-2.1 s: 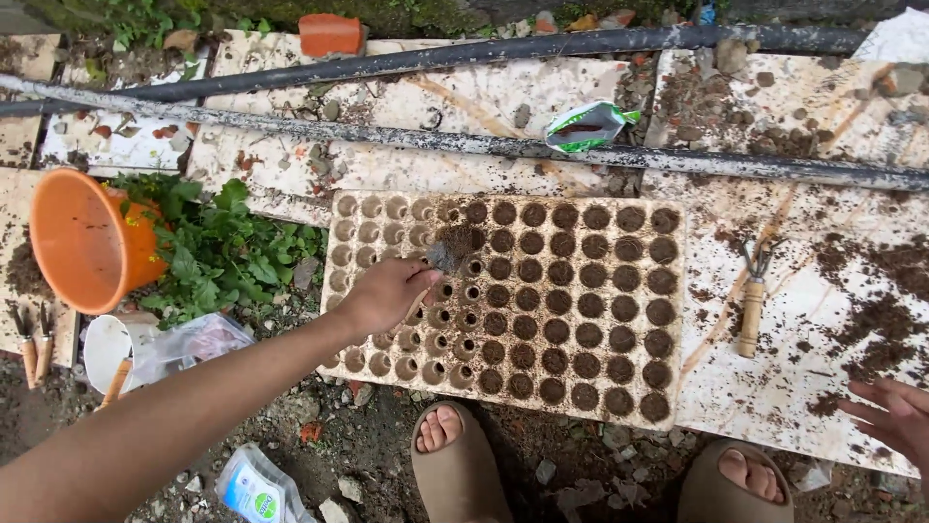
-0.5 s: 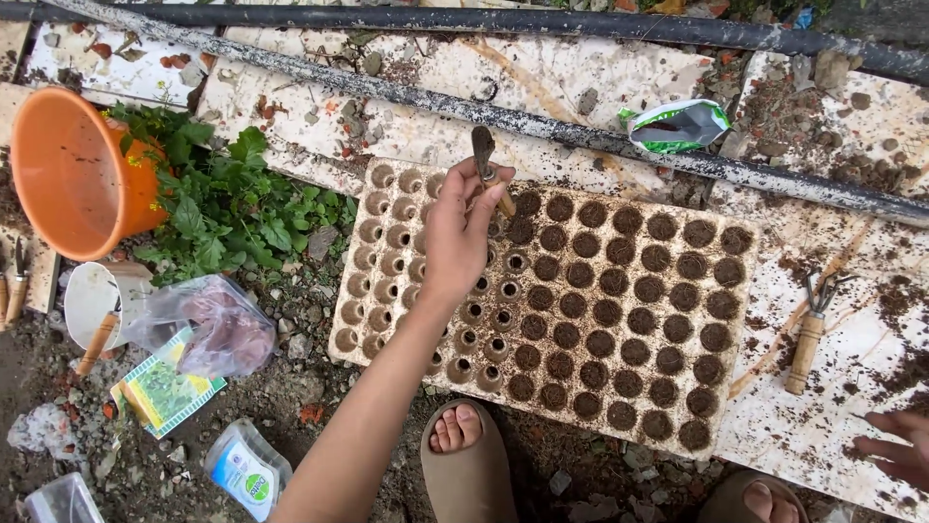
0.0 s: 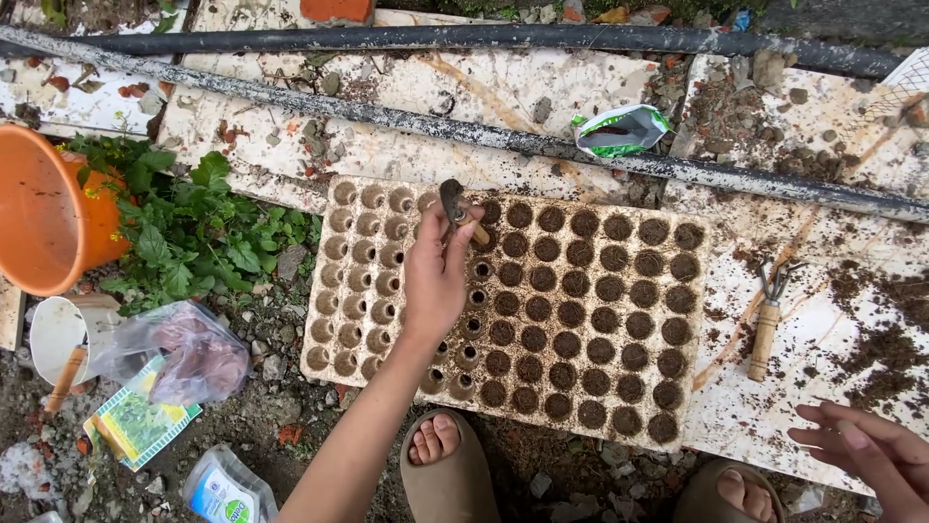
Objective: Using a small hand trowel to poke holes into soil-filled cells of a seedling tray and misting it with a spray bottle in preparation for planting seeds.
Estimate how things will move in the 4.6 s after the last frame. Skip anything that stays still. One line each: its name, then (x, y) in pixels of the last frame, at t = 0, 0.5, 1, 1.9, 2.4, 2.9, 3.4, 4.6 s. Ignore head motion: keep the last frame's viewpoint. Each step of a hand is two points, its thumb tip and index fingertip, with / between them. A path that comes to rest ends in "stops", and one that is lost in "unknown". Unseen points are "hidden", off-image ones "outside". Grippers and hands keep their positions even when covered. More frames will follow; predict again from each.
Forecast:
small hand trowel with wooden handle: (462, 214) (457, 225) (458, 217) (481, 226) (468, 226) (785, 366) (779, 404) (779, 404)
blue Sunlight spray bottle: hidden hidden hidden outside outside outside (537, 367) outside
left hand: (468, 232)/(473, 210) (468, 236)/(472, 214) (474, 235)/(479, 212) (509, 239)/(509, 222) (497, 240)/(496, 224) (750, 403)/(786, 363) (380, 315)/(385, 295) (360, 420)/(327, 331)
right hand: (849, 432)/(819, 409) (866, 441)/(837, 417) (871, 436)/(841, 414) outside unknown

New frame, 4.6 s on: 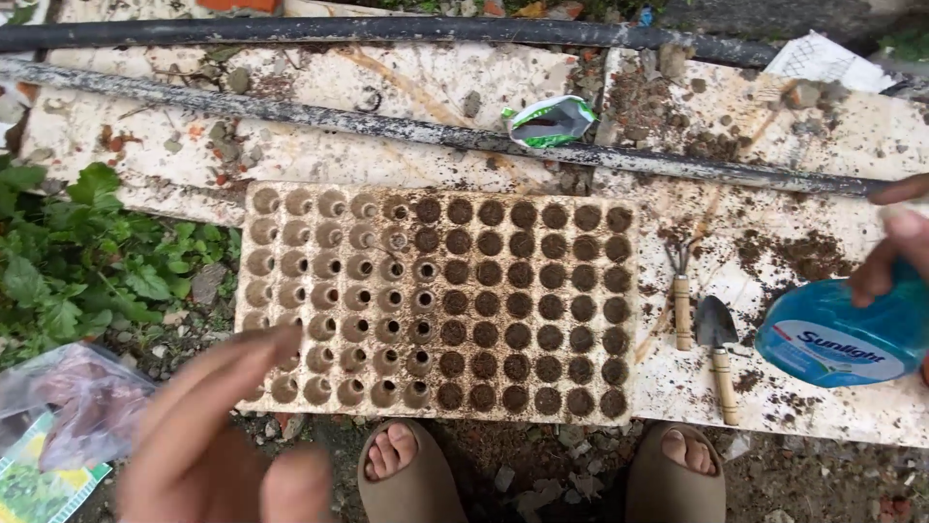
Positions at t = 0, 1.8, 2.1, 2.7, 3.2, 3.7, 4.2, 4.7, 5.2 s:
small hand trowel with wooden handle: (718, 354) (743, 356) (730, 351) (604, 359) (563, 319) (716, 356) (898, 378) (876, 303) (904, 228)
small hand rake with wooden handle: (681, 291) (681, 291) (681, 291) (681, 291) (681, 291) (743, 290) (806, 290) stops
blue Sunlight spray bottle: (849, 331) (876, 357) (876, 357) (876, 357) (876, 357) (876, 357) outside outside outside
right hand: (892, 208)/(878, 198) (717, 372)/(729, 372) (714, 365)/(721, 364) (606, 403)/(596, 398) (735, 314)/(743, 310) (777, 319)/(767, 322) outside outside outside

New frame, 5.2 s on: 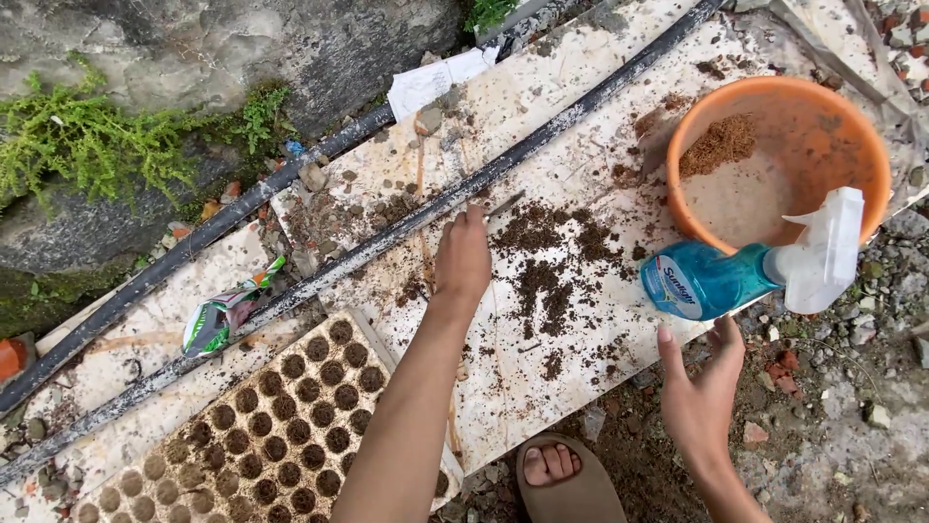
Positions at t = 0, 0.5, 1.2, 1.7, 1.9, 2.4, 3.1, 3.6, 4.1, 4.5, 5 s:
small hand trowel with wooden handle: (492, 214) (536, 190) (618, 228) (534, 285) (574, 389) (580, 401) (585, 325) (597, 342) (614, 314) (589, 308) (585, 306)
small hand rake with wooden handle: (444, 324) (444, 324) (444, 324) (444, 324) (444, 324) (444, 324) (444, 324) (444, 324) (446, 317) (450, 290) (482, 302)
left hand: (475, 245)/(478, 219) (516, 220)/(526, 200) (587, 241)/(604, 218) (511, 306)/(526, 297) (552, 404)/(558, 398) (567, 406)/(563, 404) (586, 345)/(583, 349) (489, 349)/(457, 328) (468, 346)/(446, 339) (459, 329)/(452, 300) (481, 334)/(475, 310)
right hand: (665, 328)/(722, 315) (666, 371)/(679, 349) (642, 361)/(636, 349) (700, 345)/(692, 331) (694, 358)/(686, 345) (694, 364)/(685, 351) (658, 364)/(649, 357) (602, 342)/(589, 348) (621, 328)/(622, 329) (597, 323)/(599, 325) (595, 321)/(592, 321)

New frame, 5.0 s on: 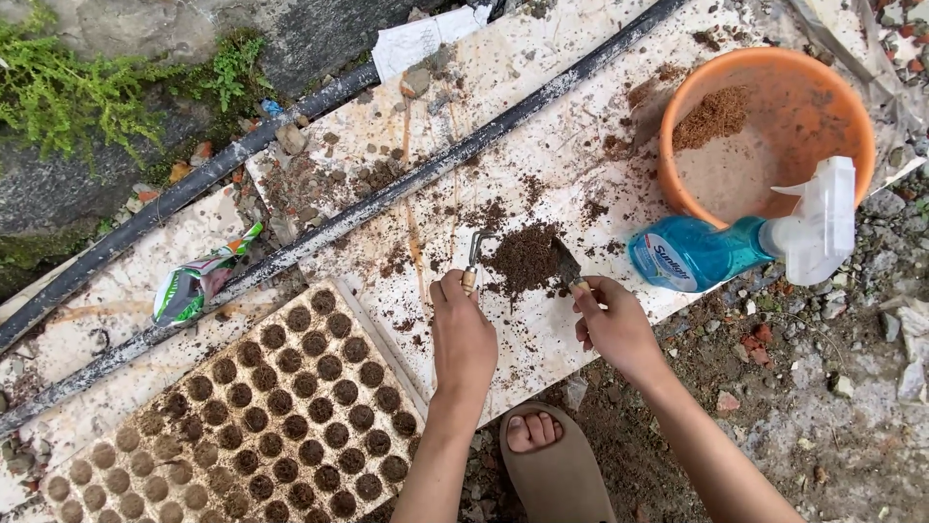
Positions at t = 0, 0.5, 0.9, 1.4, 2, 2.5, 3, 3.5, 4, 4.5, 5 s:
small hand trowel with wooden handle: (573, 278) (544, 274) (562, 259) (549, 275) (532, 297) (539, 264) (546, 276) (549, 238) (547, 288) (509, 279) (523, 263)
small hand rake with wooden handle: (470, 272) (487, 281) (482, 287) (470, 309) (458, 331) (447, 334) (455, 339) (441, 339) (439, 355) (429, 351) (452, 367)
left hand: (469, 305)/(463, 281) (489, 325)/(491, 293) (488, 324)/(483, 301) (475, 332)/(468, 324) (466, 348)/(460, 341) (461, 354)/(456, 348) (462, 356)/(457, 351) (455, 357)/(450, 353) (448, 369)/(443, 362) (440, 375)/(434, 368) (456, 381)/(459, 376)
right hand: (584, 292)/(580, 293) (546, 294)/(550, 281) (568, 286)/(572, 270) (558, 296)/(558, 278) (542, 311)/(537, 287) (552, 293)/(548, 268) (558, 291)/(551, 269) (564, 272)/(559, 246) (571, 290)/(554, 267) (549, 289)/(518, 272) (544, 278)/(536, 260)

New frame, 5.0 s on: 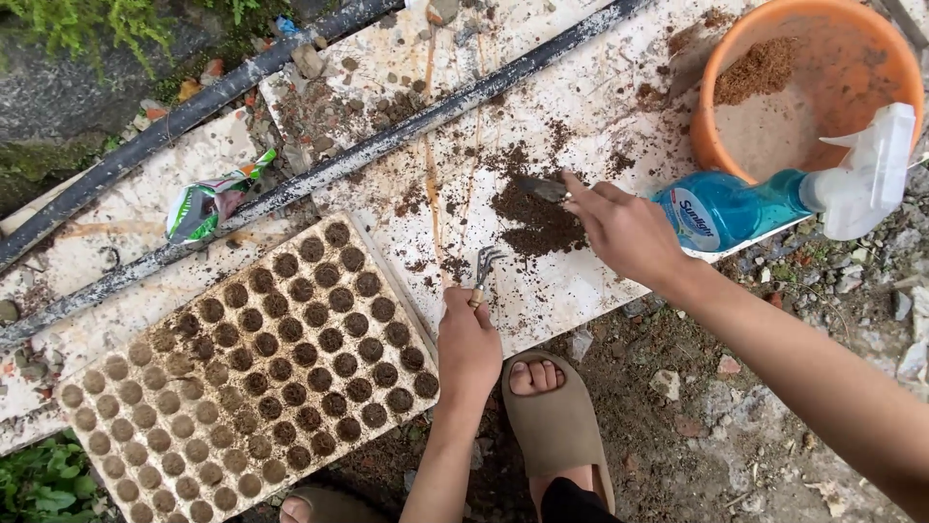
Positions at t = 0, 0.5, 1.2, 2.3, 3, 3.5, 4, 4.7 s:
small hand trowel with wooden handle: (557, 195) (620, 255) (561, 259) (572, 260) (577, 264) (571, 262) (577, 258) (422, 319)
small hand rake with wooden handle: (478, 291) (471, 264) (491, 219) (531, 253) (506, 268) (525, 279) (510, 238) (508, 256)
left hand: (478, 308)/(480, 305) (480, 287)/(477, 282) (493, 240)/(490, 230) (525, 274)/(521, 271) (520, 280)/(513, 279) (534, 292)/(526, 292) (517, 252)/(514, 249) (329, 471)/(339, 430)
right hand: (578, 211)/(571, 193) (622, 273)/(619, 270) (564, 266)/(551, 272) (580, 266)/(560, 265) (586, 269)/(564, 266) (584, 274)/(563, 270) (587, 267)/(565, 266) (416, 329)/(408, 338)

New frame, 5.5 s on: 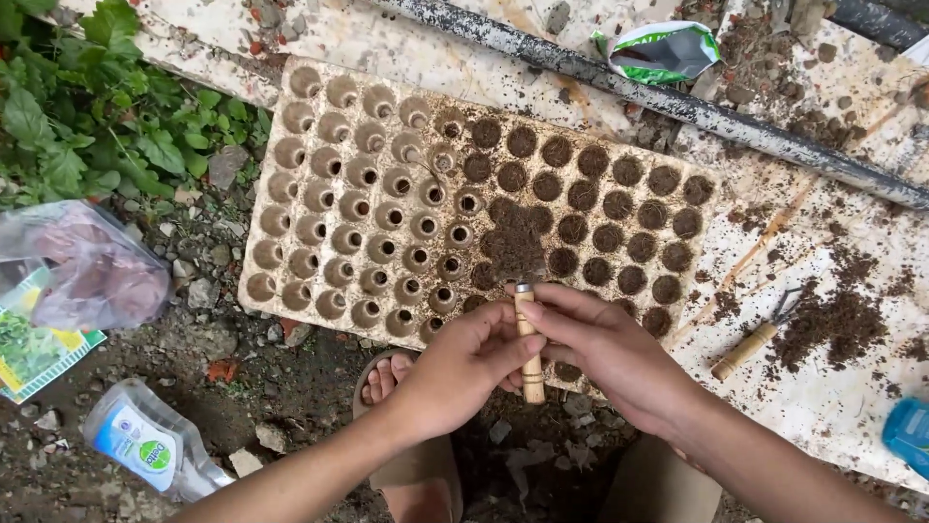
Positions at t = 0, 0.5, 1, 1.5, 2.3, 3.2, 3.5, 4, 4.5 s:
small hand trowel with wooden handle: (523, 295) (474, 265) (474, 235) (442, 243) (463, 242) (431, 146) (451, 183) stops
left hand: (533, 348)/(542, 342) (483, 301)/(477, 317) (482, 235)/(481, 246) (443, 262)/(448, 270) (464, 259)/(475, 265) (453, 192)/(464, 200) (468, 202)/(467, 188) stops
right hand: (534, 316)/(521, 291) (602, 349)/(559, 337) (605, 360)/(558, 349) (612, 353)/(563, 344) (601, 349)/(558, 343) (596, 348)/(557, 344) (603, 351)/(564, 347) (606, 354)/(564, 348) (615, 351)/(576, 347)

